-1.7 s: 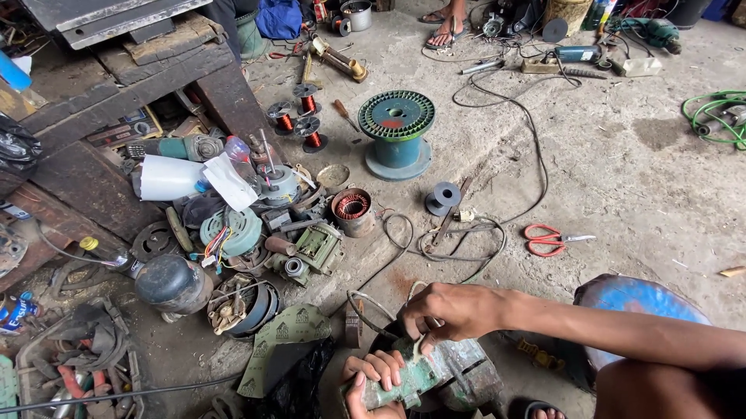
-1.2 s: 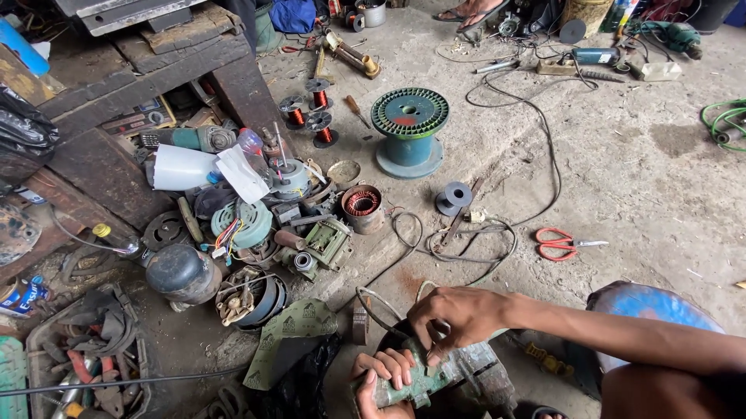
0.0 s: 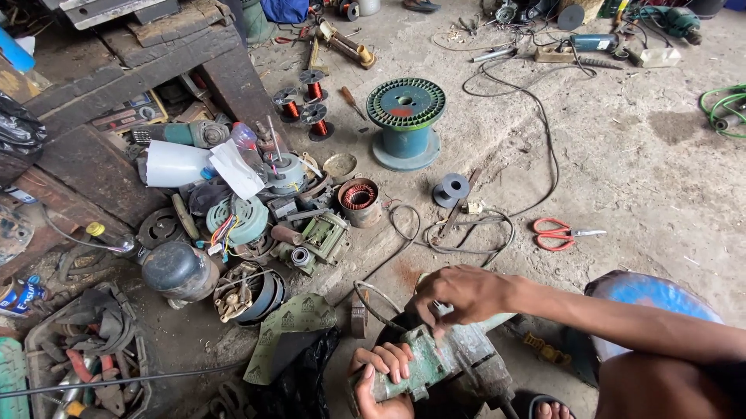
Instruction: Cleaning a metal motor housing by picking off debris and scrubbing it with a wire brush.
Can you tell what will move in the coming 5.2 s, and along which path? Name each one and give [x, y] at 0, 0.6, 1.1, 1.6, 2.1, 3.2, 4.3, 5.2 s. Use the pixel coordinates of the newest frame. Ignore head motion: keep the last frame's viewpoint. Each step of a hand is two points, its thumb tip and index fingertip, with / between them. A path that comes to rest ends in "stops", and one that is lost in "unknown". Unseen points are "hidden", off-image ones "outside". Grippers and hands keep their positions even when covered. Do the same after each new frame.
small folded sandpaper piece: [430, 332] [426, 321] [433, 345] [430, 328] [421, 320] [423, 335] [445, 338] [517, 293]
left hand: [372, 370]/[381, 371] [373, 371]/[382, 371] [372, 372]/[381, 374] [371, 380]/[381, 378] [370, 385]/[379, 383] [368, 380]/[379, 383] [371, 384]/[378, 385] [357, 386]/[368, 385]
right hand: [445, 345]/[440, 328] [435, 329]/[434, 315] [447, 348]/[437, 335] [440, 331]/[431, 323] [434, 327]/[418, 320] [444, 344]/[436, 316] [458, 347]/[456, 336] [451, 278]/[441, 268]

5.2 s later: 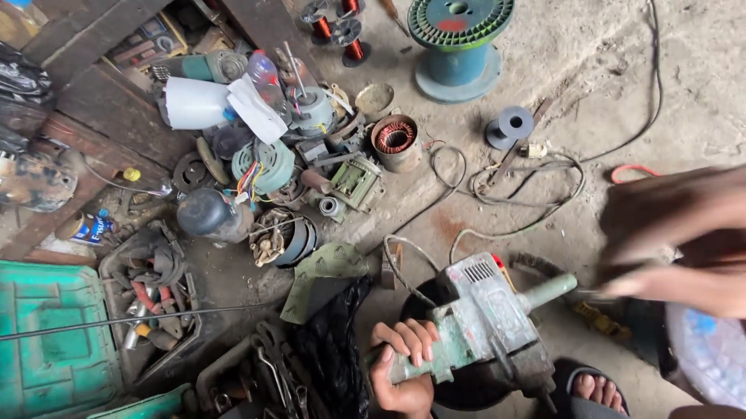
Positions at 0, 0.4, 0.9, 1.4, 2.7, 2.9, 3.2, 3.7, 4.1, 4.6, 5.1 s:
worn green and grey electric drill housing: [480, 328] [477, 336] [477, 331] [475, 330] [470, 324] [472, 331] [471, 330] [470, 332] [463, 341] stops
small folded sandpaper piece: [592, 291] [466, 302] [453, 299] [460, 293] [452, 293] [467, 319] [456, 307] [463, 317] [480, 371] stops
right hand: [506, 261]/[495, 247] [473, 308]/[469, 300] [460, 301]/[454, 284] [470, 301]/[453, 291] [469, 310]/[464, 296] [473, 320]/[465, 303] [474, 325]/[468, 306] [479, 334]/[475, 313] [485, 363]/[486, 335] [490, 343]/[480, 329] [492, 350]/[482, 330]

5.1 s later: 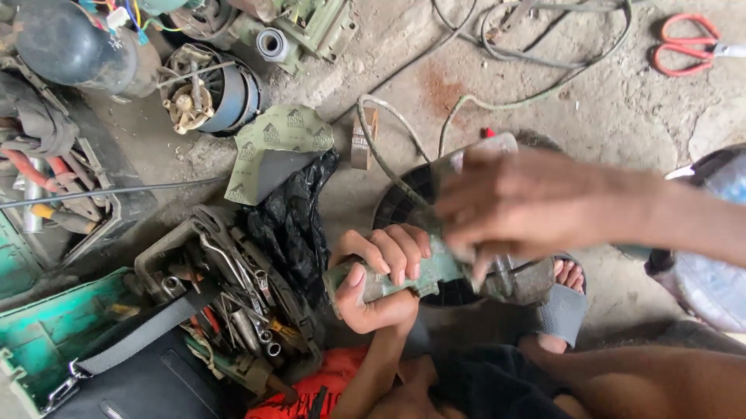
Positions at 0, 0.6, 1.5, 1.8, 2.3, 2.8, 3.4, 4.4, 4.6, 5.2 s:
worn green and grey electric drill housing: [457, 251] [462, 256] [482, 239] [483, 239] [477, 253] [477, 247] [473, 237] [465, 227] [452, 226] [466, 237]
small folded sandpaper piece: [472, 275] [473, 277] [454, 202] [458, 219] [470, 246] [475, 235] [443, 200] [431, 179] [417, 178] [441, 189]
left hand: [360, 270]/[378, 269] [361, 272]/[377, 272] [363, 275]/[378, 272] [358, 274]/[375, 270] [357, 278]/[374, 279] [356, 273]/[372, 273] [354, 266]/[371, 267] [351, 259]/[365, 257] [339, 256]/[355, 255] [342, 259]/[359, 261]
right hand: [486, 255]/[479, 234] [476, 268]/[481, 242] [472, 216]/[481, 189] [476, 224]/[480, 205] [486, 248]/[478, 219] [495, 237]/[482, 209] [468, 215]/[470, 180] [465, 195]/[441, 174] [455, 195]/[434, 169] [468, 196]/[443, 177]

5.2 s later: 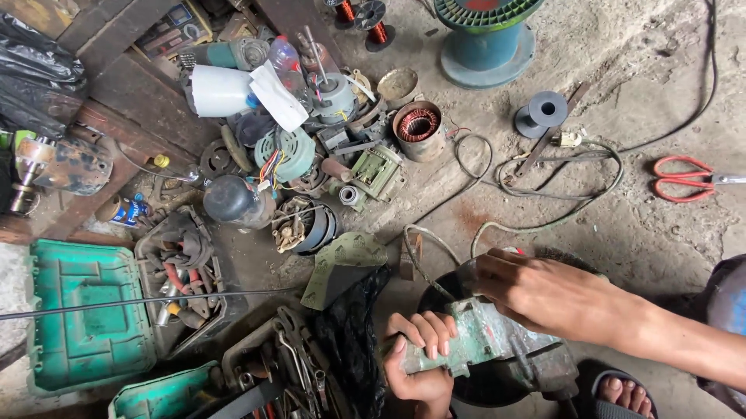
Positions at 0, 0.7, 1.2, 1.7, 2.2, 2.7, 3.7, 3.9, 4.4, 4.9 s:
worn green and grey electric drill housing: [499, 332] [495, 338] [500, 337] [504, 335] [505, 312] [502, 321] [503, 324] [512, 324] [513, 331] [514, 337]
small folded sandpaper piece: [479, 296] hidden hidden [546, 263] [686, 382] [595, 418] [580, 303] [593, 316] [638, 330] [683, 311]
left hand: [403, 344]/[416, 347] [405, 347]/[418, 348] [408, 352]/[420, 352] [413, 363]/[425, 364] [412, 354]/[425, 351] [413, 361]/[425, 358] [413, 360]/[425, 358] [415, 358]/[428, 356] [402, 358]/[417, 357] [401, 365]/[418, 364]
right hand: [501, 301]/[480, 286] [500, 301]/[484, 289] [510, 302]/[483, 289] [557, 264]/[537, 251] [681, 377]/[659, 356] [557, 358]/[560, 367] [550, 325]/[545, 304] [581, 322]/[580, 304] [630, 332]/[632, 313] [682, 308]/[692, 285]

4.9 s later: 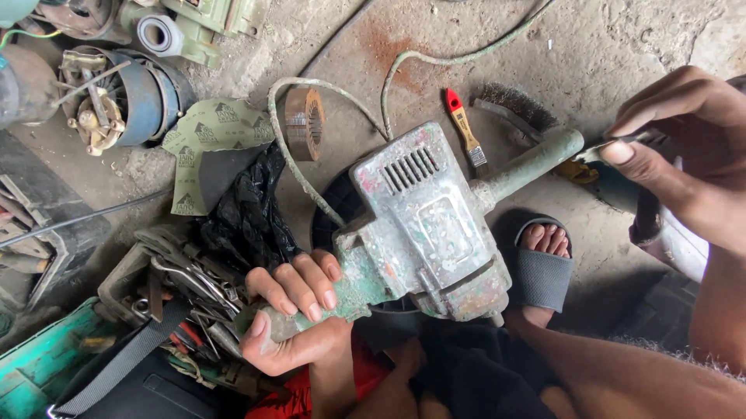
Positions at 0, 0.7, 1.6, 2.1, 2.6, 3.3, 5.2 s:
worn green and grey electric drill housing: [410, 239] [409, 229] [390, 252] [370, 272] [351, 276] [384, 268] [392, 255]
small folded sandpaper piece: [600, 149] [540, 95] stops
small red-handled paintbrush: [464, 127] [451, 112] [415, 181] [350, 304] [287, 365] [331, 197] [573, 26]
left hand: [258, 322]/[284, 309] [260, 304]/[288, 279] [256, 310]/[281, 287] [257, 320]/[276, 298] [255, 325]/[275, 301] [255, 319]/[276, 297] [248, 319]/[273, 297]
right hand: [609, 156]/[631, 124] [460, 130]/[474, 118] unknown

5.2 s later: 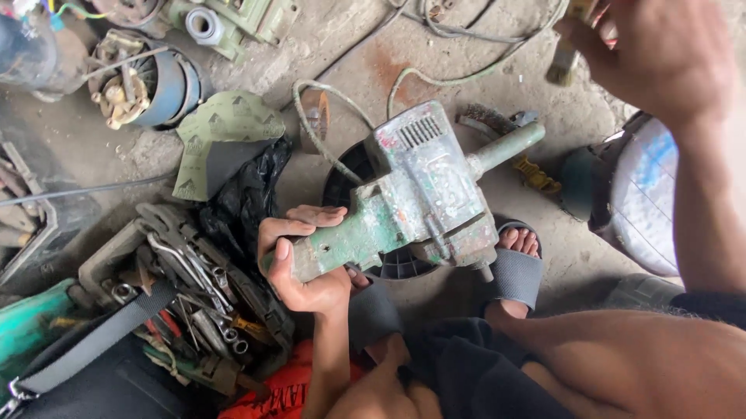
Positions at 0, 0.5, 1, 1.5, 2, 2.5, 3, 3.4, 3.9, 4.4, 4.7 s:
worn green and grey electric drill housing: [417, 204] [416, 194] [397, 186] [402, 181] [406, 206] [420, 196] stops
small folded sandpaper piece: [525, 118] [525, 118] [529, 115] [540, 113] [621, 83] [562, 42] [591, 1] [569, 16] [487, 122] [509, 113] [505, 137]
small red-handled paintbrush: [574, 29] [493, 212] [493, 212] [493, 212] [493, 212] [493, 212] [493, 212] [493, 212] hidden hidden hidden
left hand: [285, 250]/[307, 235] [284, 247]/[309, 227] [278, 227]/[299, 220] [280, 226]/[306, 211] [274, 264]/[304, 244] [288, 252]/[312, 236] [293, 252]/[315, 236] [291, 255]/[315, 239] [292, 258]/[313, 240] [294, 257]/[315, 240] [296, 253]/[316, 239]
right hand: [577, 25]/[587, 1] [544, 110]/[552, 99] [530, 107]/[549, 117] [527, 104]/[544, 108] [606, 103]/[617, 95] [599, 87]/[575, 42] [666, 9]/outside [629, 18]/outside [518, 142]/[536, 118] [522, 132]/[529, 97] [507, 145]/[508, 114]

